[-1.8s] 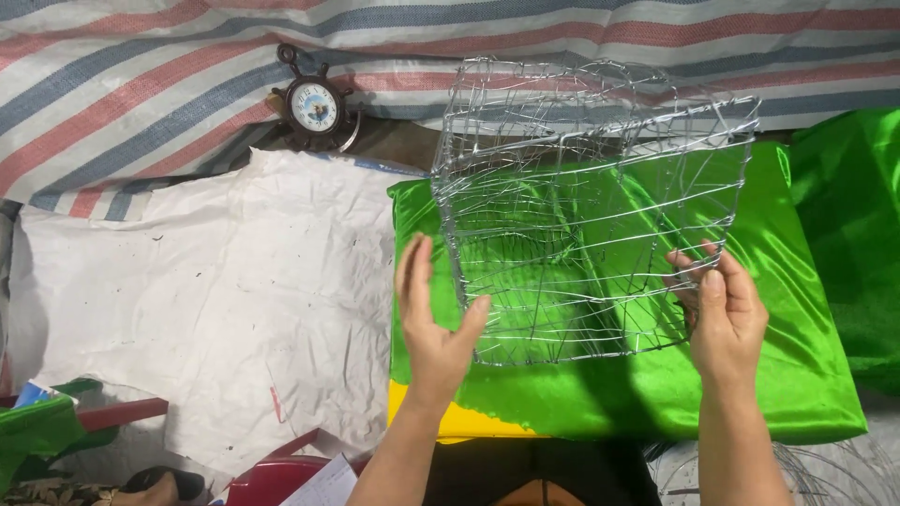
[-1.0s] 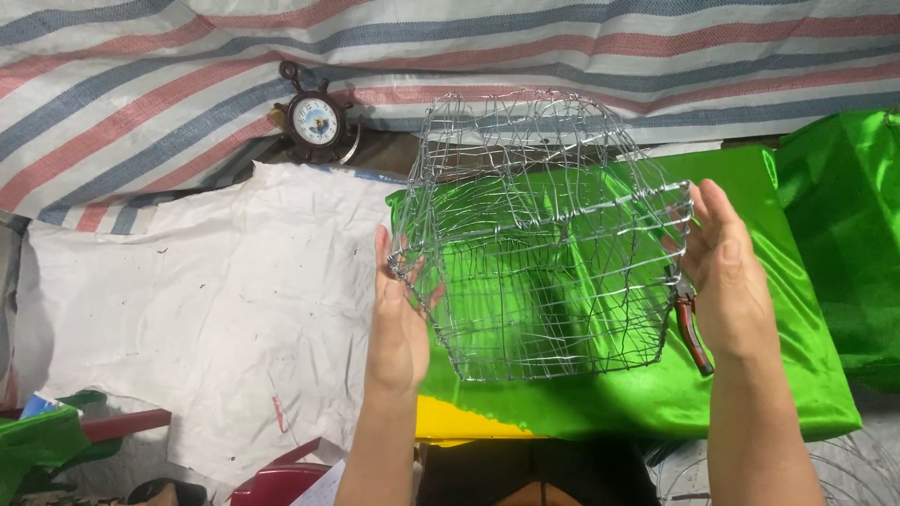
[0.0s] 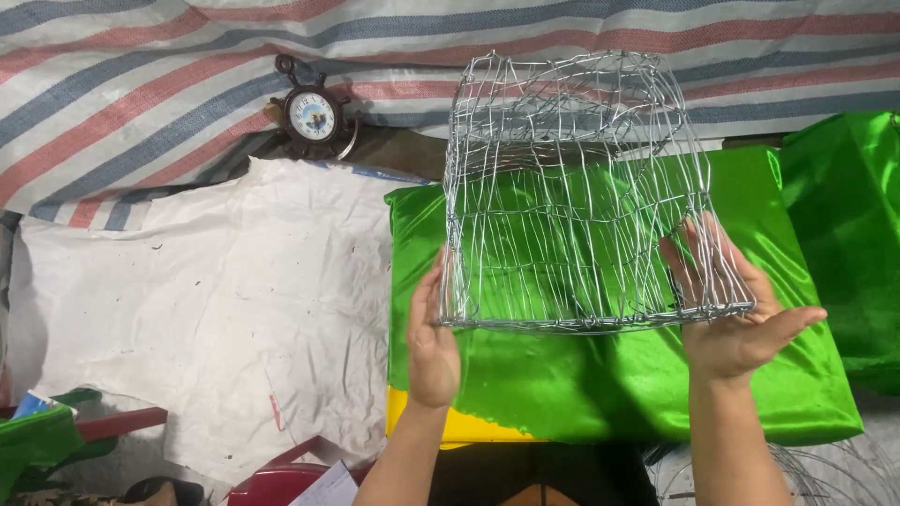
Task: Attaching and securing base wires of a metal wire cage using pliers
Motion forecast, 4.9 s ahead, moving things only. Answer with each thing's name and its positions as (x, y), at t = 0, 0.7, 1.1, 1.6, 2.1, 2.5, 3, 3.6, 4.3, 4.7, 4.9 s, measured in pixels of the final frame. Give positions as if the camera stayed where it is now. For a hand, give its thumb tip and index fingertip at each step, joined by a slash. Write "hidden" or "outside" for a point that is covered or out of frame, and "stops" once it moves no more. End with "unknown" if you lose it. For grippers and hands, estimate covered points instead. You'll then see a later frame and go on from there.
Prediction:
silver wire cage: (579, 204) (586, 204) (584, 237) (579, 268) (573, 298) (570, 299) (562, 253) (566, 235) (567, 219) (564, 218) (559, 224)
left hand: (433, 321)/(443, 268) (471, 324)/(466, 302) (463, 359)/(449, 308) (452, 342)/(434, 281) (428, 279)/(428, 239) (433, 271)/(432, 223) (412, 275)/(408, 219) (443, 264)/(434, 219) (453, 274)/(440, 223) (457, 282)/(439, 235) (422, 261)/(412, 229)
right hand: (816, 315)/(717, 230) (787, 286)/(717, 284) (742, 308)/(713, 317) (707, 357)/(718, 363) (688, 403)/(715, 306) (683, 420)/(681, 314) (748, 351)/(680, 272) (718, 274)/(655, 237) (718, 208)/(654, 198) (705, 189)/(652, 193) (678, 212)/(650, 195)

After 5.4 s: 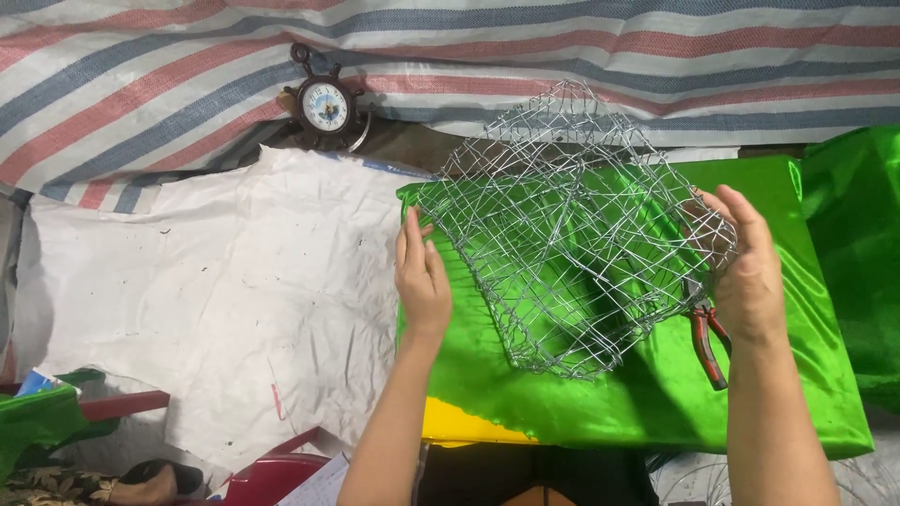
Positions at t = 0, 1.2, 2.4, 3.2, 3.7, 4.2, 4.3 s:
silver wire cage: (571, 232) (573, 234) (550, 211) (553, 272) (561, 276) (558, 264) (558, 264)
left hand: (432, 248)/(411, 208) (596, 383)/(569, 323) (554, 355)/(493, 284) (516, 430)/(482, 353) (509, 427)/(486, 350) (522, 402)/(501, 343) (524, 391)/(507, 339)
right hand: (743, 259)/(723, 189) (654, 318)/(686, 274) (701, 273)/(687, 212) (666, 415)/(681, 338) (662, 405)/(687, 332) (695, 381)/(728, 315) (681, 364)/(709, 304)

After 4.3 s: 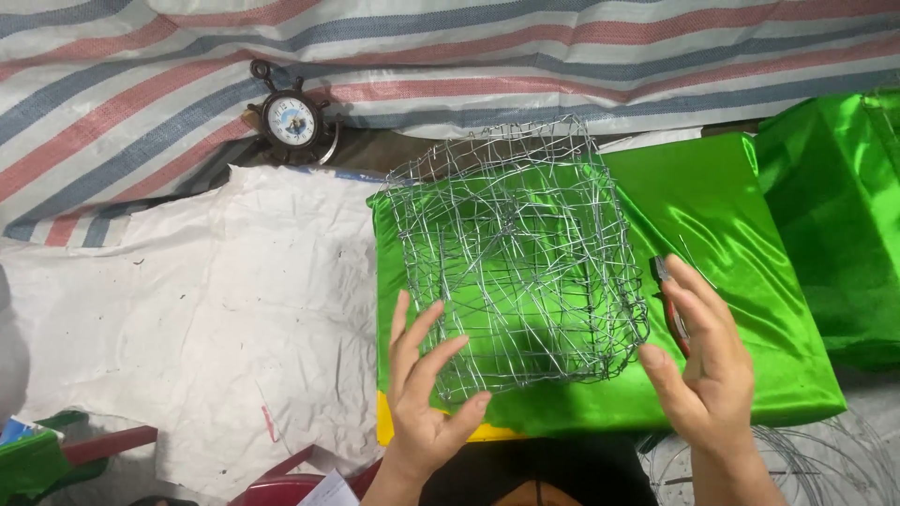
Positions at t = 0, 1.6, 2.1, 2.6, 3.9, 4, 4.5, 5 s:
left hand: (488, 390)/(468, 339) (497, 358)/(498, 336) (508, 473)/(502, 439) unknown
right hand: (641, 348)/(663, 287) (591, 339)/(586, 315) (593, 344)/(587, 306) (594, 347)/(589, 310) (603, 344)/(597, 307) (600, 342)/(597, 306) (580, 358)/(579, 317) (560, 379)/(562, 330)

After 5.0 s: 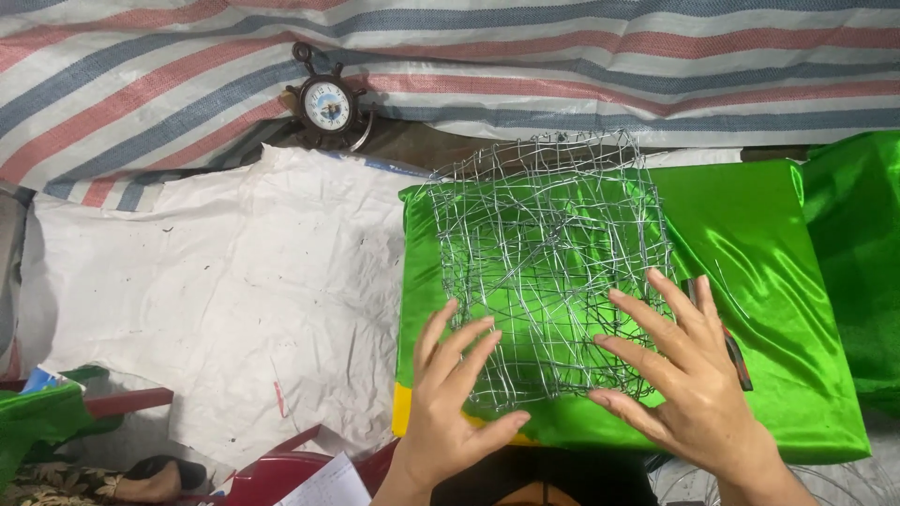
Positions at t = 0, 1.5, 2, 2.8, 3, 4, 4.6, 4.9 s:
silver wire cage: (553, 270) (550, 257) (553, 258) (552, 261) (549, 258) (542, 256) (550, 249) (550, 249)
left hand: (526, 410)/(502, 336) (561, 405)/(548, 363) (557, 391)/(540, 370) (553, 393)/(535, 371) (547, 391)/(535, 371) (551, 387)/(533, 352) (483, 278)/(491, 250) (430, 342)/(424, 313)
right hand: (589, 394)/(596, 344) (573, 379)/(585, 331) (574, 378)/(585, 331) (573, 380)/(584, 332) (574, 379)/(585, 331) (614, 338)/(615, 333) (623, 294)/(621, 263) (683, 348)/(700, 303)

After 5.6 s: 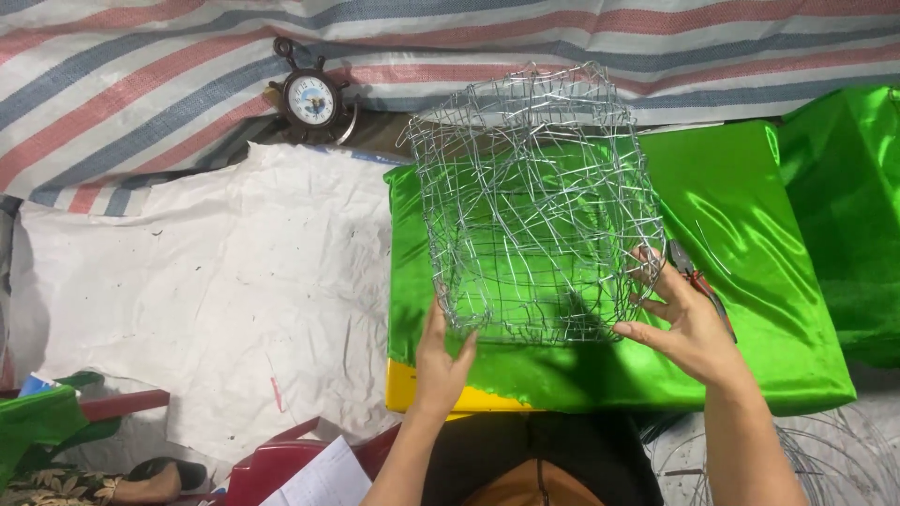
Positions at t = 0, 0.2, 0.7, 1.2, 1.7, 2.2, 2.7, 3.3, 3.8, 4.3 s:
silver wire cage: (537, 211) (536, 192) stops
short piece of wire: (712, 249) (712, 249) (712, 249) (712, 249) (712, 249) (730, 225) hidden hidden hidden hidden
right hand: (621, 334)/(637, 252) (637, 318)/(646, 232) (630, 320)/(638, 242) (680, 309)/(690, 250) (729, 285)/(734, 274) (696, 244)/(701, 239) (689, 253)/(693, 252) (702, 251)/(704, 250) (705, 256)/(698, 233) (711, 259)/(699, 225)

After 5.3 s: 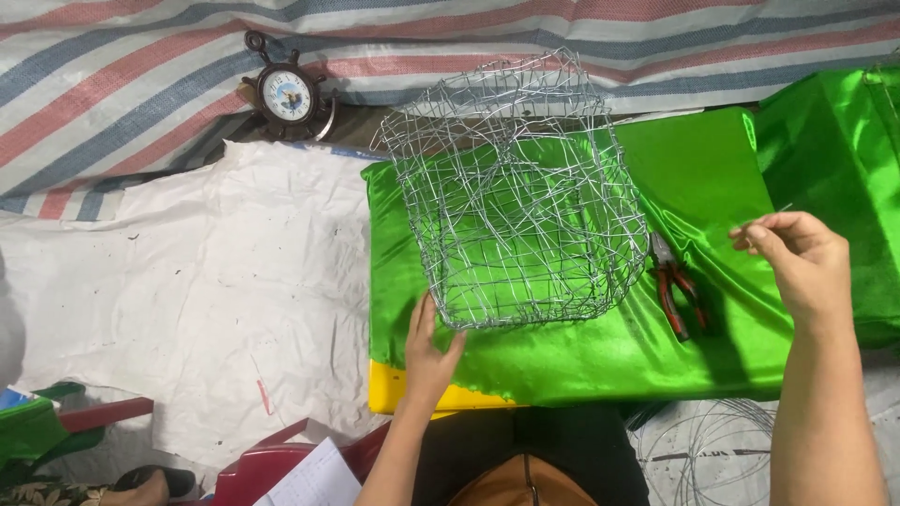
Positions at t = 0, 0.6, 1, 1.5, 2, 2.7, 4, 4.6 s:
silver wire cage: (515, 197) (522, 194) (533, 175) (533, 158) (532, 160) (537, 160) stops
short piece of wire: (762, 222) (622, 314) (624, 305) (622, 272) (614, 284) (530, 293) (517, 276) (520, 285)
left hand: (466, 333)/(430, 290) (483, 326)/(437, 278) (490, 313)/(446, 266) (493, 279)/(439, 232) (494, 278)/(441, 232) (503, 283)/(450, 235) (503, 291)/(452, 244) (502, 291)/(452, 245)
right hand: (750, 235)/(756, 230) (614, 325)/(618, 319) (625, 312)/(627, 306) (627, 270)/(632, 265) (621, 281)/(624, 278) (541, 294)/(540, 288) (524, 286)/(519, 268) (521, 301)/(525, 281)

